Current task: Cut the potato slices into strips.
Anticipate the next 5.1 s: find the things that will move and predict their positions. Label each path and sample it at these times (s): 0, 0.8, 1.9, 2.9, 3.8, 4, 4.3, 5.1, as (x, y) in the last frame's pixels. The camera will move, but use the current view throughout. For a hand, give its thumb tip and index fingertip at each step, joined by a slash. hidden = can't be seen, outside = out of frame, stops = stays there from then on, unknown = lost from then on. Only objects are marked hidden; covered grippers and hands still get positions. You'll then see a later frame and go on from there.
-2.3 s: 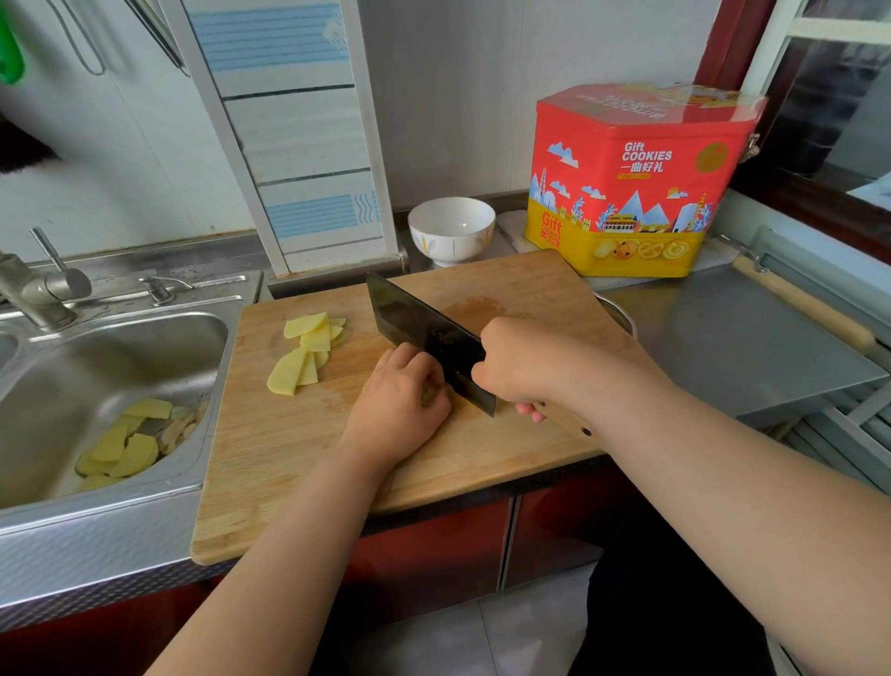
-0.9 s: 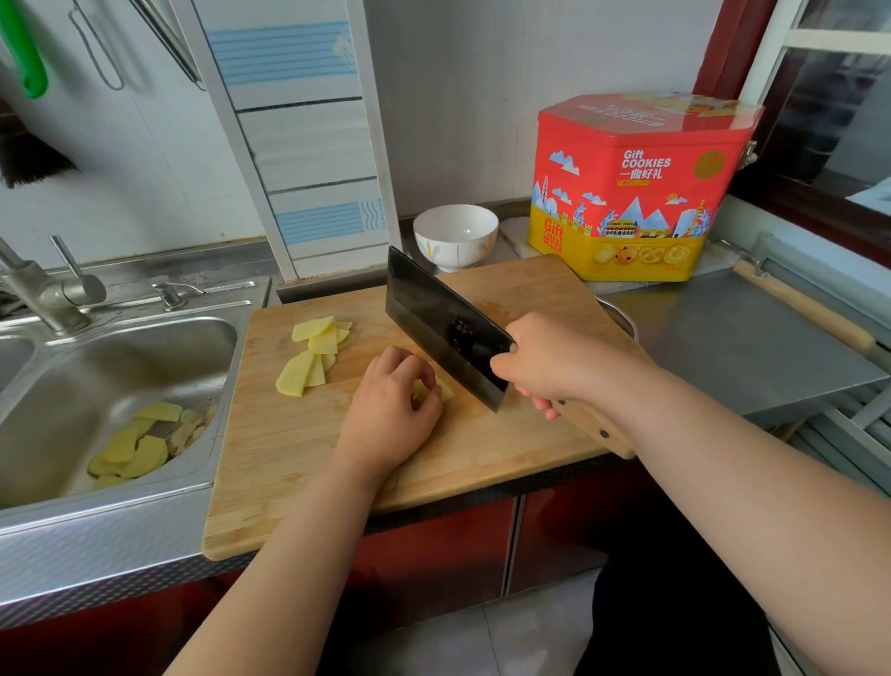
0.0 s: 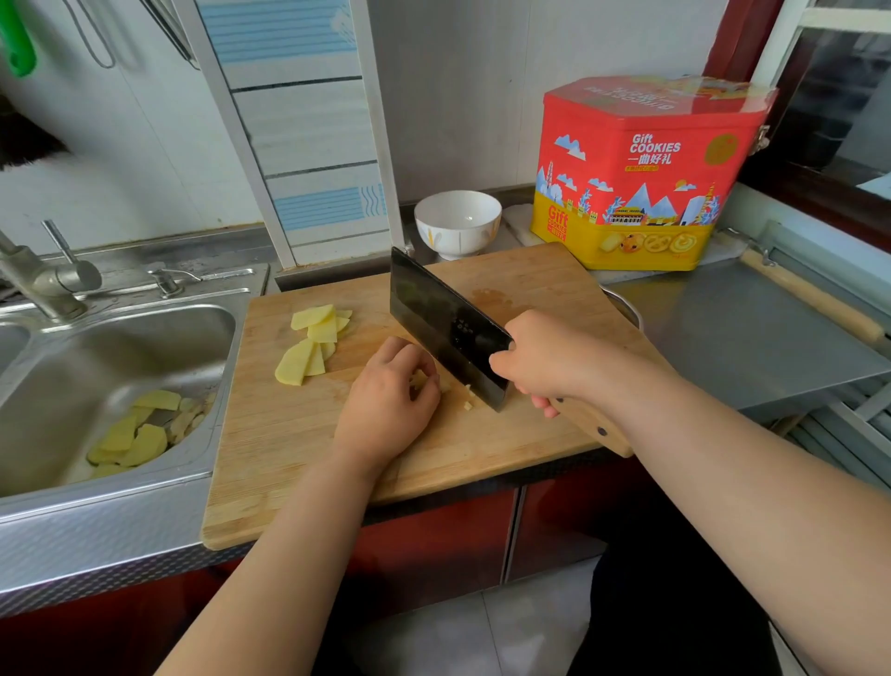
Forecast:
cleaver with wooden handle: (464, 334) (443, 345) (442, 342) (440, 339) (448, 344) (437, 374) (461, 362) (523, 271)
batch of finely chopped potato: (429, 379) (427, 391) (425, 389) (430, 394) (422, 394) (435, 389) (455, 380) (506, 358)
stack of large potato slices: (298, 361) (298, 361) (298, 361) (298, 361) (298, 361) (298, 361) (298, 361) (334, 352)
left hand: (436, 378)/(432, 377) (435, 384)/(430, 384) (410, 380)/(410, 380) (420, 390)/(425, 392) (368, 376)/(372, 337) (342, 373)/(343, 330) (343, 371)/(342, 330) (342, 366)/(333, 336)
right hand: (497, 355)/(504, 348) (477, 365)/(487, 360) (480, 360)/(493, 371) (471, 363)/(470, 357) (479, 367)/(475, 371) (473, 399)/(469, 403) (499, 382)/(503, 388) (544, 287)/(553, 283)

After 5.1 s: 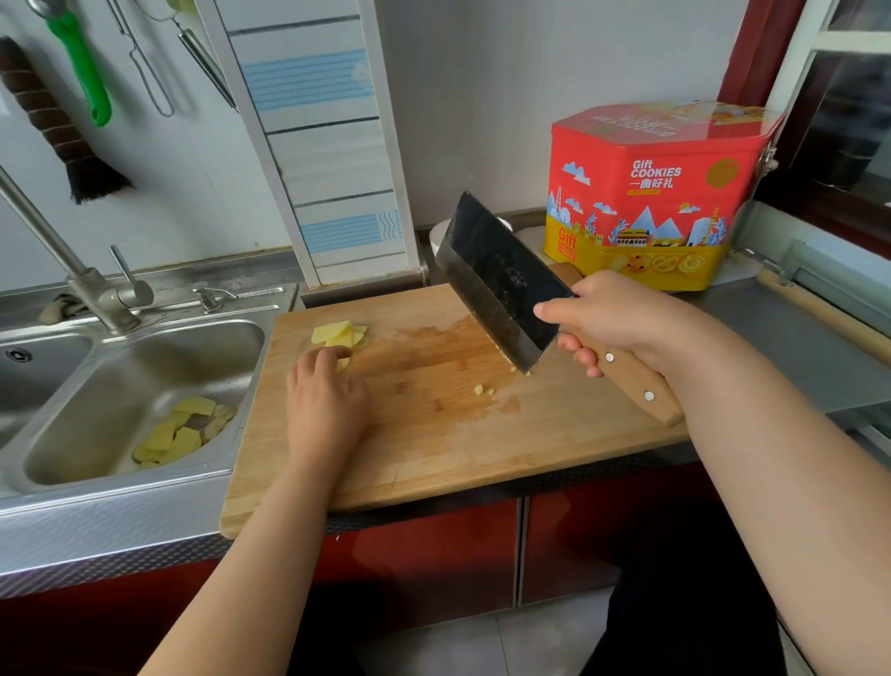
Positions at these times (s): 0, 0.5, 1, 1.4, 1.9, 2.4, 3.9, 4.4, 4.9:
cleaver with wooden handle: (515, 290) (477, 342) (509, 329) (480, 335) (474, 339) stops
batch of finely chopped potato: (498, 371) hidden hidden hidden hidden (503, 333) stops
stack of large potato slices: (341, 362) (324, 370) (335, 361) (343, 374) (363, 407) (367, 404) (368, 391) stops
single potato slice: (329, 332) (329, 332) (329, 332) (329, 332) (329, 332) (329, 332) (329, 332) (332, 333) (367, 378)
left hand: (352, 377)/(346, 348) (340, 375)/(308, 350) (351, 371)/(319, 336) (358, 376)/(339, 345) (364, 416)/(347, 388) (363, 385)/(343, 364) (376, 388)/(362, 356) (325, 340)/(338, 319) (373, 375)/(380, 366)
right hand: (534, 305)/(545, 301) (497, 353)/(498, 359) (525, 346)/(532, 337) (489, 348)/(499, 354) (484, 354)/(495, 368) (480, 356)/(497, 367) (480, 354)/(494, 354) stops

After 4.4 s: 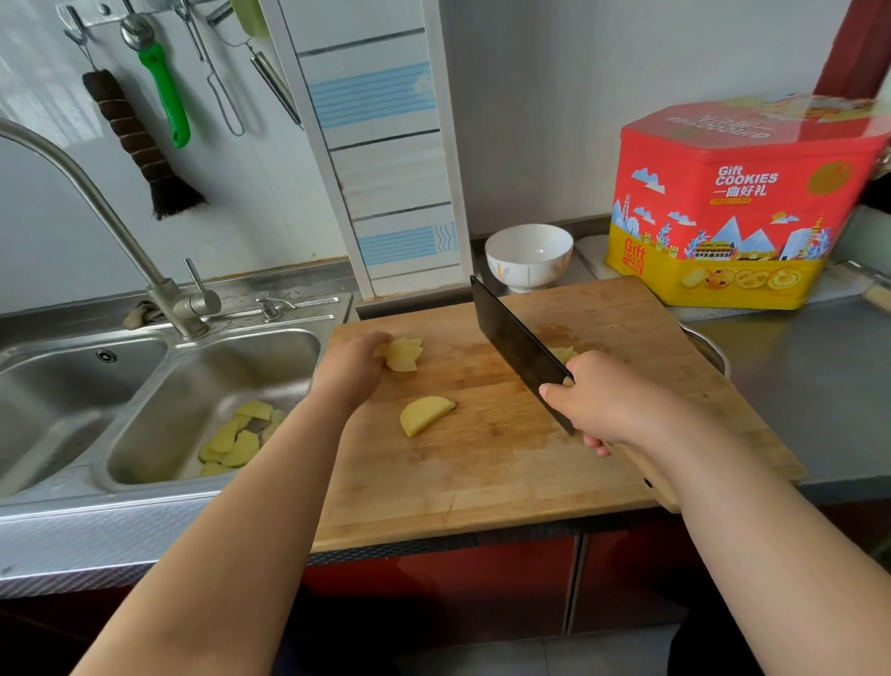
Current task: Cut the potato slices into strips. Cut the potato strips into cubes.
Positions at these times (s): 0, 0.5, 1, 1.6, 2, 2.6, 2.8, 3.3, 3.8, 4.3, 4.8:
cleaver with wooden handle: (532, 360) (530, 361) (529, 364) (560, 358) (534, 368) (560, 373) (564, 381) (550, 390) (545, 338) (570, 373) (582, 336)
stack of large potato slices: (425, 413) (425, 413) (434, 403) (491, 426) (504, 413) (527, 416) (527, 416) (527, 416) (527, 416) (527, 416) (520, 418)
single potato slice: (386, 348) (422, 399) hidden hidden hidden hidden hidden hidden hidden hidden hidden
left hand: (378, 355)/(391, 333) (427, 394)/(434, 386) (447, 409)/(439, 366) (494, 451)/(467, 368) (513, 425)/(475, 376) (543, 366)/(525, 327) (553, 373)/(517, 341) (551, 344)/(528, 337) (595, 386)/(614, 371) (560, 267)/(558, 259) (552, 426)/(515, 380)
right hand: (542, 383)/(555, 384) (541, 385)/(554, 381) (540, 392)/(553, 380) (581, 386)/(586, 377) (559, 388)/(561, 378) (567, 408)/(611, 381) (567, 412)/(611, 364) (557, 414)/(600, 380) (573, 405)/(616, 357) (583, 402)/(617, 359) (620, 334)/(612, 349)

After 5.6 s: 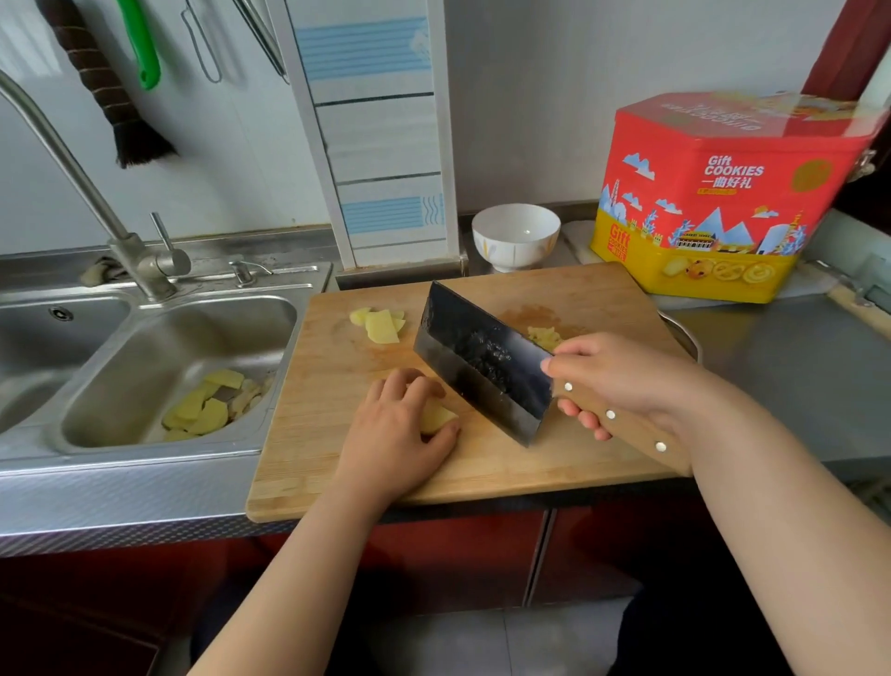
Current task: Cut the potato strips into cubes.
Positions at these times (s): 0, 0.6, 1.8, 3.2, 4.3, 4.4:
cleaver with wooden handle: (498, 367) (507, 354) (496, 361) (511, 348) (509, 359) (510, 350)
stack of large potato slices: (436, 415) (466, 395) (476, 400) stops
left hand: (459, 420)/(442, 392) (486, 406)/(463, 361) (470, 386)/(470, 384) (471, 390)/(469, 390) (466, 392)/(461, 393) (468, 393)/(462, 392)
right hand: (541, 361)/(535, 371) (540, 352)/(540, 371) (540, 393)/(550, 389) (550, 381)/(570, 396) (550, 394)/(566, 407) (548, 387)/(570, 404)

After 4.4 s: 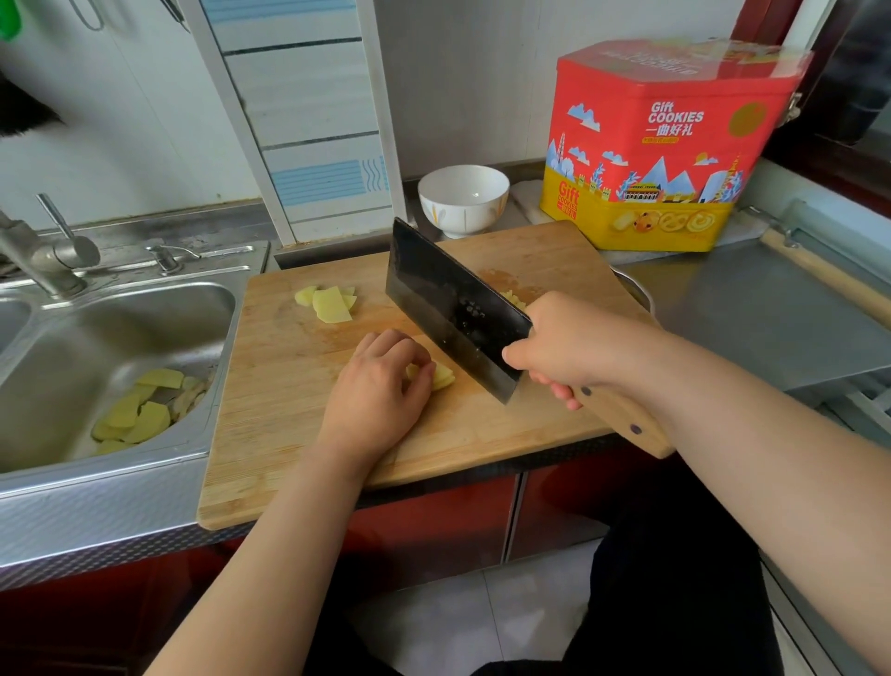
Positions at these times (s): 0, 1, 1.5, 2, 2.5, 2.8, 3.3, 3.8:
cleaver with wooden handle: (471, 316) (455, 340) (444, 327) (438, 350) (451, 332) (438, 343) (430, 347) (443, 347)
left hand: (430, 366)/(424, 366) (426, 367)/(425, 368) (421, 367)/(420, 369) (421, 368)/(420, 369) (413, 365)/(415, 371) stops
right hand: (512, 351)/(535, 365) (502, 369)/(513, 373) (498, 348)/(520, 363) (491, 377)/(502, 385) (495, 361)/(518, 379) (490, 361)/(509, 375) (482, 369)/(493, 378) (481, 374)/(499, 382)

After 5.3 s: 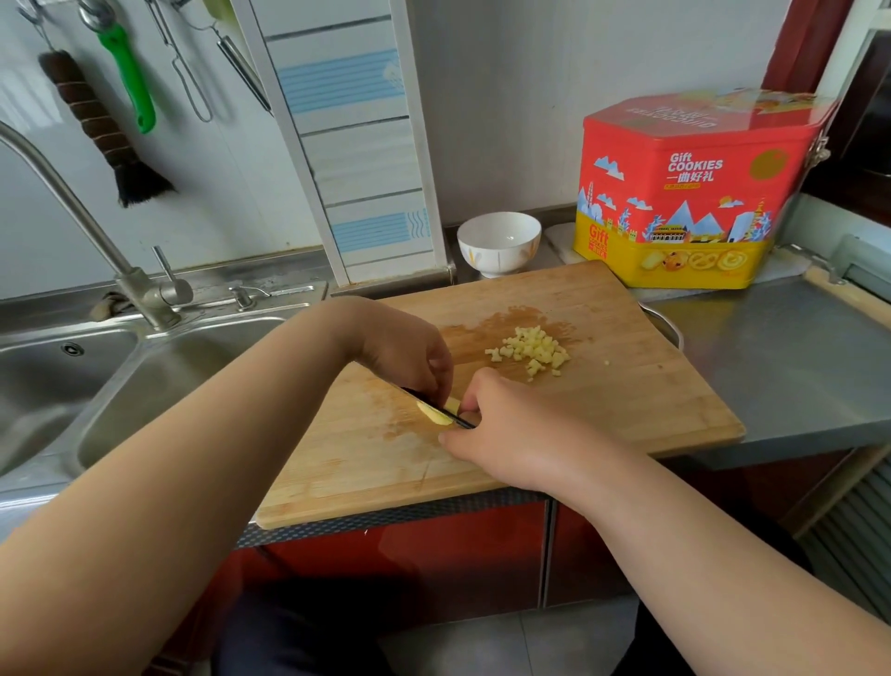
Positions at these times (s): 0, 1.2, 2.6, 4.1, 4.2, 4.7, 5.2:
cleaver with wooden handle: (448, 414) (467, 372) (490, 356) (486, 361) (486, 360) (498, 359) (498, 368)
stack of large potato slices: (439, 410) (434, 413) (445, 396) (452, 392) (448, 389) (447, 396) (447, 396)
left hand: (439, 388)/(444, 407) (393, 311)/(392, 317) (418, 426)/(416, 383) (467, 402)/(454, 361) (465, 389)/(446, 365) (421, 374)/(429, 367) (499, 266)/(502, 267)
right hand: (438, 431)/(464, 408) (481, 384)/(488, 362) (515, 362)/(509, 358) (519, 371)/(511, 353) (520, 372)/(511, 359) (530, 366)/(522, 342) (524, 367)/(518, 361)

